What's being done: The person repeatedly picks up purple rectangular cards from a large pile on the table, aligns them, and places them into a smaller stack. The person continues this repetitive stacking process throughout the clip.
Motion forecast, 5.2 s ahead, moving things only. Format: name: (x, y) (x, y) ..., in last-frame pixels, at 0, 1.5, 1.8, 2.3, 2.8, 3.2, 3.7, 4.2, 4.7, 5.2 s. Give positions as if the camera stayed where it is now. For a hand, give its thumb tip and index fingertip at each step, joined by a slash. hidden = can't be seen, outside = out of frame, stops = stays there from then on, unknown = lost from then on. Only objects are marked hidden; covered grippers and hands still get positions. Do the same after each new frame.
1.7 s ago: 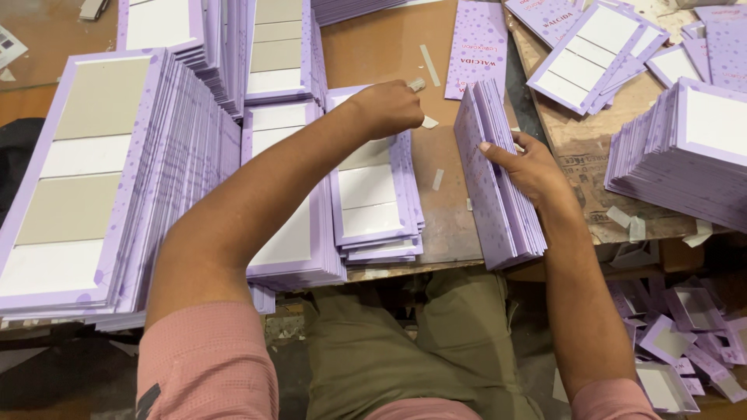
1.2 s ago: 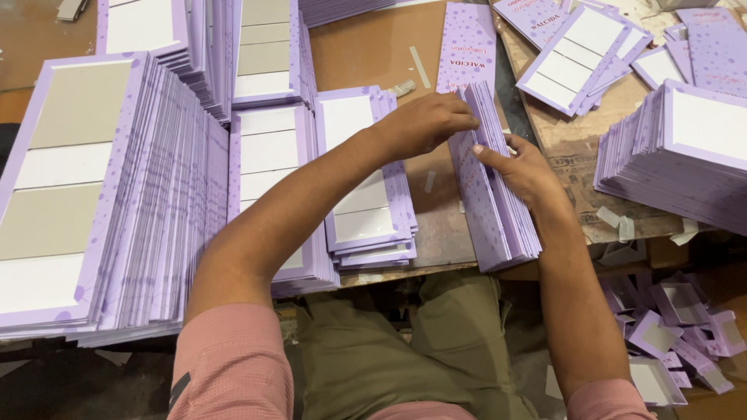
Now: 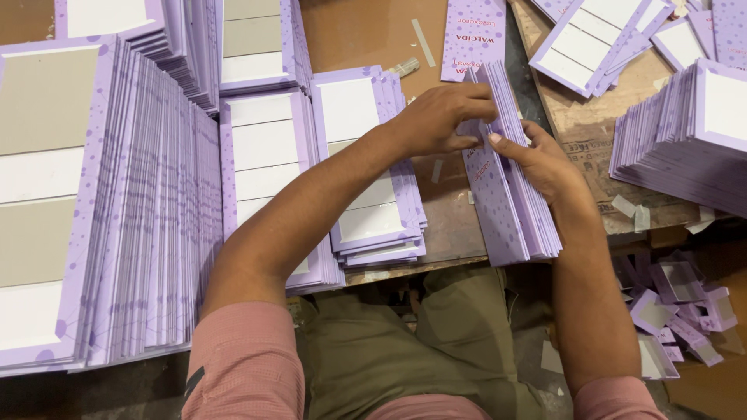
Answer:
bundle of purple cards: (509, 167) (506, 170) (526, 177) (528, 183) (520, 174) (519, 175) (511, 177) (507, 179) (503, 183) (508, 178)
purple card with grey and white panels: hidden (430, 168) (413, 163) (444, 89) (359, 148) stops
left hand: (474, 146)/(485, 120) (419, 67)/(413, 63) (424, 64)/(421, 55) (477, 124)/(527, 136) (415, 191)/(427, 187) (478, 139)/(513, 108) (483, 151)/(516, 118) (481, 146)/(511, 127) (475, 144)/(504, 128) (472, 142)/(489, 127)
right hand: (495, 141)/(506, 125) (515, 156)/(516, 133) (530, 159)/(535, 134) (528, 160)/(529, 123) (524, 156)/(530, 120) (516, 162)/(528, 119) (505, 165)/(518, 125) (502, 165)/(516, 130) (494, 165)/(514, 125) (499, 135)/(504, 126)

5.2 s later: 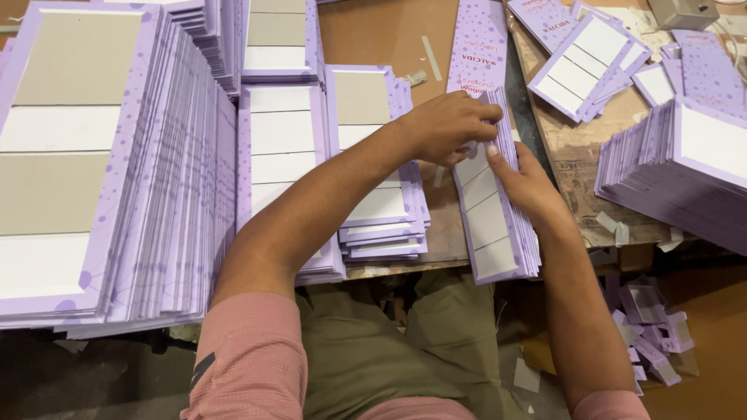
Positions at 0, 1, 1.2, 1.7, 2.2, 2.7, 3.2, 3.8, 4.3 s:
bundle of purple cards: (495, 190) (491, 191) (490, 194) (485, 190) (483, 193) (479, 193) (483, 195) (483, 188) (481, 187)
purple card with white panels: hidden (380, 138) (365, 156) stops
left hand: (465, 154)/(482, 141) (436, 93)/(404, 83) (402, 106)/(393, 98) (430, 105)/(452, 93) (465, 146)/(475, 138) (466, 149)/(473, 135) (459, 156)/(467, 134) (468, 146)/(473, 137) (467, 150)/(473, 138)
right hand: (490, 149)/(494, 143) (493, 164)/(495, 149) (489, 167)/(497, 147) (482, 158)/(484, 150) (487, 152)/(485, 143) (480, 151)/(479, 142) (486, 152)/(479, 141) (486, 151)/(476, 146) (486, 151)/(476, 147)

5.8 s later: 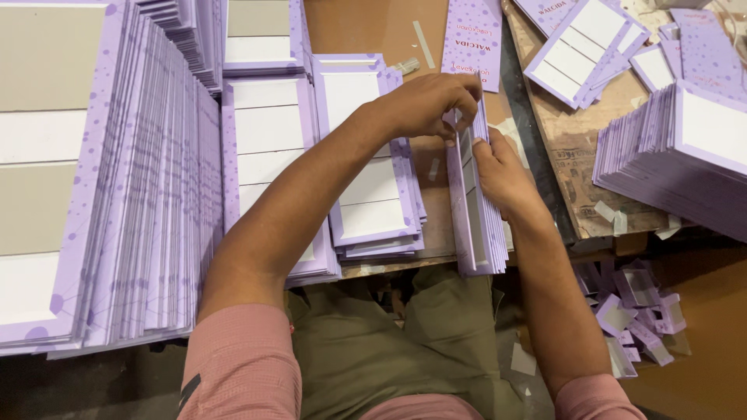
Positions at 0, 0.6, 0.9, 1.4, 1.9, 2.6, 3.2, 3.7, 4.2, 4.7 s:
bundle of purple cards: (481, 183) (480, 177) (482, 178) (481, 176) (479, 178) (483, 179) (482, 180) (483, 175) (504, 188) (487, 201)
purple card with grey and white panels: (458, 187) (444, 175) (434, 151) (403, 106) (386, 133) (372, 160) (365, 164) stops
purple card with grey and white panels: hidden hidden hidden hidden hidden hidden hidden hidden (472, 199) (565, 184)
left hand: (445, 141)/(453, 127) (429, 127)/(439, 119) (427, 76)/(443, 53) (357, 33)/outside (345, 57)/(364, 48) (409, 136)/(432, 85) (450, 113)/(476, 101) (458, 116)/(471, 98) (477, 162)/(485, 157) (536, 154)/(550, 152)
right hand: (479, 137)/(468, 133) (480, 138)/(468, 139) (481, 138)/(468, 139) (486, 138)/(475, 134) (484, 138)/(484, 129) (485, 137)/(476, 131) (485, 135)/(487, 125) (492, 131)/(490, 123) (509, 132)/(485, 130) (502, 134)/(487, 123)

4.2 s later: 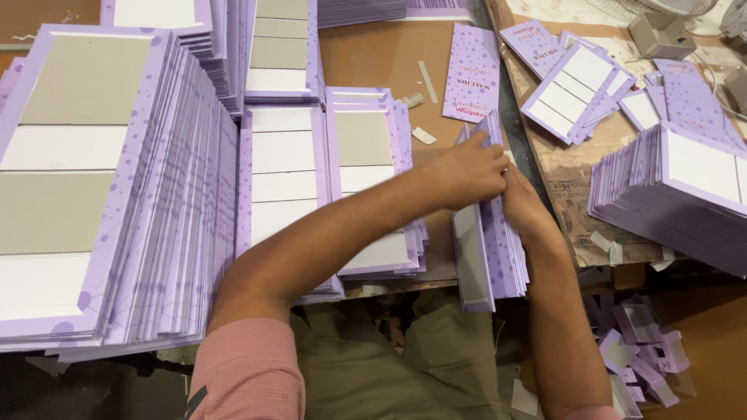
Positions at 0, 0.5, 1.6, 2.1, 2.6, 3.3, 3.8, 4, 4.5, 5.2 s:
bundle of purple cards: (500, 216) (484, 227) (481, 208) (471, 205) (467, 206) (473, 208) (473, 207) (472, 207) (475, 201) (477, 207)
purple card with grey and white panels: (470, 224) (562, 212) (379, 172) stops
purple card with white panels: hidden hidden hidden hidden hidden hidden hidden hidden (458, 217) (437, 194)
left hand: (475, 191)/(482, 187) (528, 182)/(541, 181) (329, 95)/(327, 82) (435, 144)/(463, 137) (446, 150)/(467, 150) (443, 159)/(449, 157) (443, 160)/(448, 156) (441, 162)/(446, 155) (428, 180)/(447, 174) (420, 157)/(437, 163)
right hand: (504, 165)/(482, 162) (498, 166)/(484, 155) (479, 187)/(481, 167) (480, 165)/(472, 160) (475, 164)/(477, 160) (474, 164)/(465, 155) (462, 167)/(457, 159) (464, 166)/(456, 161) (469, 167)/(460, 163) (477, 184)/(479, 170)

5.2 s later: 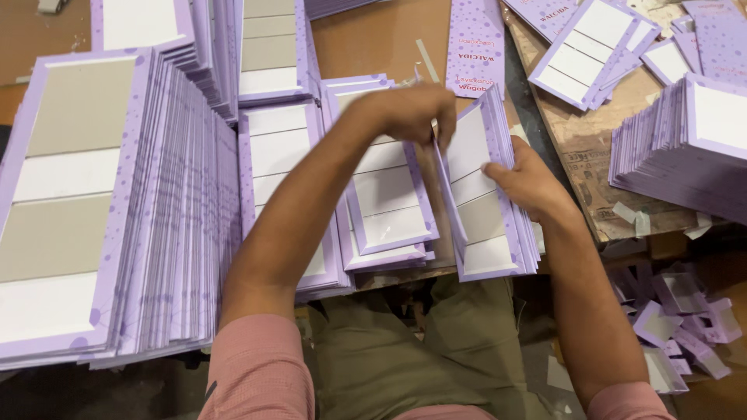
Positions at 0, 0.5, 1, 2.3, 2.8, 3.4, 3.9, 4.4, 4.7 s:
bundle of purple cards: (493, 187) (494, 212) (484, 182) (468, 181) (460, 181) (467, 183) (461, 190) stops
purple card with white panels: (445, 181) (454, 90) (391, 103) (359, 158) (359, 158) (359, 158) hidden hidden hidden
purple card with grey and white panels: hidden hidden hidden hidden (452, 190) (411, 175) (354, 165) stops
left hand: (424, 144)/(442, 148) (414, 74)/(414, 76) (434, 93)/(438, 83) (471, 138)/(446, 115) (454, 131)/(426, 108) (427, 81)/(418, 71) (420, 99)/(400, 80) (456, 129)/(437, 124) (456, 136)/(450, 137)
right hand: (489, 163)/(490, 147) (481, 177)/(487, 153) (491, 162)/(496, 138) (482, 150)/(468, 132) (463, 151)/(451, 125) (472, 151)/(452, 138) (467, 154)/(450, 134) (459, 154)/(444, 130) (460, 154)/(444, 131)

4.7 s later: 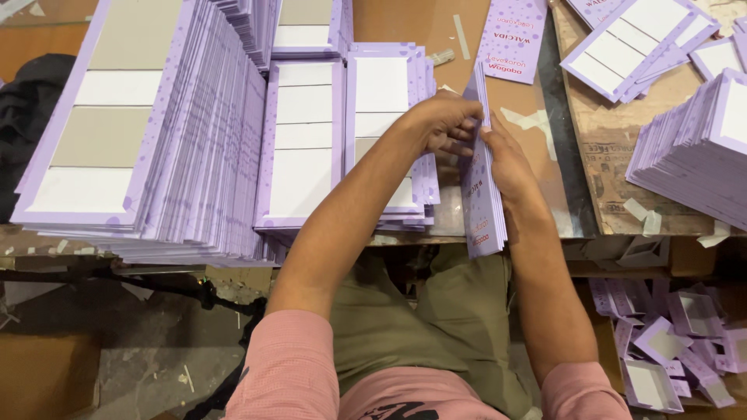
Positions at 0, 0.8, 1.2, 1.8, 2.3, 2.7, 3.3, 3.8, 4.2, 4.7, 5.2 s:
purple card with grey and white panels: hidden hidden hidden hidden (466, 168) (445, 125) (364, 107) (394, 131) stops
left hand: (484, 113)/(479, 116) (483, 114)/(478, 113) (482, 116)/(467, 102) (494, 107)/(465, 96) (471, 110)/(440, 81) (441, 73)/(418, 41) (332, 52)/(335, 32) (381, 74)/(388, 34) (473, 106)/(464, 88) (478, 100)/(471, 106) (472, 110)/(462, 107)
right hand: (485, 131)/(474, 109) (487, 132)/(476, 110) (485, 132)/(472, 111) (486, 130)/(471, 111) (489, 131)/(482, 108) (490, 133)/(482, 110) (496, 134)/(488, 115) (489, 130)/(485, 110) (481, 131)/(472, 113) (478, 134)/(473, 114) (494, 135)/(488, 108)

